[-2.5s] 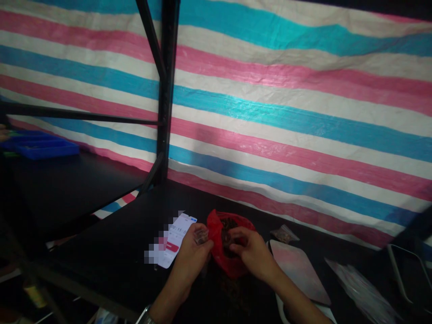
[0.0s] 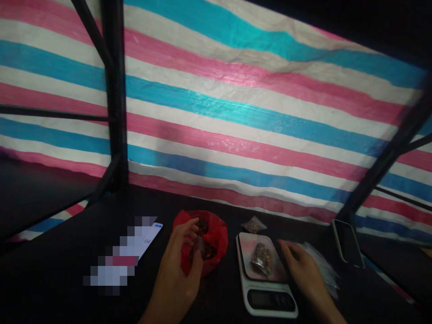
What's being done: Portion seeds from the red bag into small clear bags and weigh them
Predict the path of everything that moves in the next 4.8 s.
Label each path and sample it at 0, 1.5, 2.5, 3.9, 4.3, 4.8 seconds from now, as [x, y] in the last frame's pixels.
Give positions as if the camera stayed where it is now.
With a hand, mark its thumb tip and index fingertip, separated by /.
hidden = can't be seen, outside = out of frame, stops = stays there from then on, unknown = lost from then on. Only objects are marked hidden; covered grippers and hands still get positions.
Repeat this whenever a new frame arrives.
small clear zip bag: [261, 259] [261, 259] [217, 237] [237, 238] [261, 259] [261, 259]
left hand: [197, 244]/[198, 223] [197, 244]/[195, 232] [207, 230]/[204, 229] [196, 233]/[202, 220] [204, 237]/[202, 230] [214, 238]/[207, 234]
right hand: [280, 242]/[277, 246] [279, 245]/[273, 244] [214, 212]/[210, 219] [247, 222]/[246, 219] [284, 244]/[278, 243] [293, 243]/[285, 241]

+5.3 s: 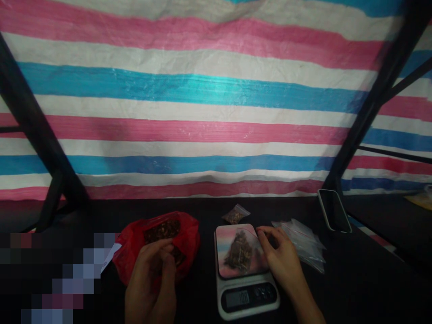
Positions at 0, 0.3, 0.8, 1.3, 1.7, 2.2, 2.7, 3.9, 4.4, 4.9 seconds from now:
small clear zip bag: [242, 251] [240, 252] [209, 241] [177, 234] [176, 239] [171, 242] [168, 241] [241, 251] [242, 250] [238, 247]
left hand: [172, 248]/[171, 244] [174, 252]/[173, 247] [200, 252]/[197, 235] [161, 245]/[171, 231] [164, 246]/[169, 236] [158, 247]/[167, 233] [153, 248]/[161, 229] unknown
right hand: [260, 230]/[255, 231] [257, 236]/[253, 239] [206, 221]/[208, 218] [168, 218]/[163, 211] [166, 221]/[165, 214] [166, 223]/[164, 218] [162, 227]/[172, 220] [265, 225]/[259, 228] [254, 230]/[252, 237] [250, 230]/[250, 237]

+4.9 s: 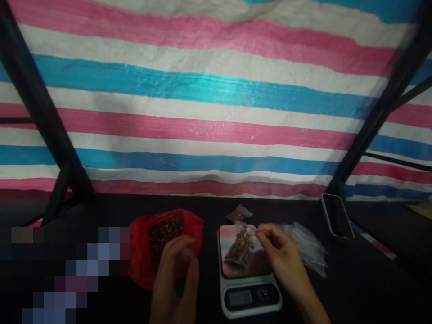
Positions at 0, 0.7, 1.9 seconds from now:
small clear zip bag: [242, 248] [210, 262] [203, 269]
left hand: [195, 253]/[192, 240] [200, 244]/[205, 245] [200, 257]/[205, 261]
right hand: [255, 230]/[253, 237] [217, 242]/[216, 251] [203, 259]/[201, 267]

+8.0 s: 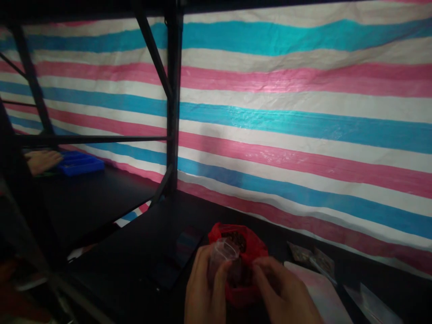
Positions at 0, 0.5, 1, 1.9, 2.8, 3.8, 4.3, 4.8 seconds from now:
small clear zip bag: [222, 257] [222, 250] [218, 244] [215, 243] [231, 257] [216, 259] [210, 249] [213, 249]
small clear plastic scoop cup: [241, 264] [240, 261] [245, 256] [236, 248] [241, 251] [259, 238] [255, 257] [242, 253]
left hand: [226, 258]/[227, 249] [227, 250]/[226, 247] [226, 237]/[224, 246] [223, 239]/[219, 238] [232, 263]/[233, 241] [227, 259]/[222, 245] [217, 253]/[215, 237] unknown
right hand: [254, 262]/[246, 267] [249, 266]/[239, 253] [253, 269]/[242, 250] [245, 257]/[237, 243] [255, 259]/[230, 242] [256, 243]/[248, 228] [267, 271]/[247, 253] [253, 266]/[235, 248]

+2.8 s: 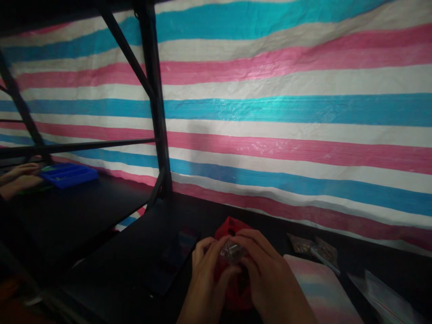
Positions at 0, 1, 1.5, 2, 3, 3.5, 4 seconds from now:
small clear zip bag: [226, 257] [210, 261] [203, 251] [207, 251] [215, 250] [217, 257] [202, 251]
small clear plastic scoop cup: [234, 250] [251, 235] [253, 254] [240, 251] [228, 239] [223, 254] [244, 248]
left hand: [227, 263]/[228, 240] [220, 260]/[216, 246] [211, 254]/[209, 238] unknown
right hand: [249, 257]/[222, 241] [248, 241]/[239, 226] [265, 268]/[244, 251] [251, 263]/[232, 246] [233, 246]/[226, 233] [236, 261]/[210, 255] [248, 249]/[234, 242]

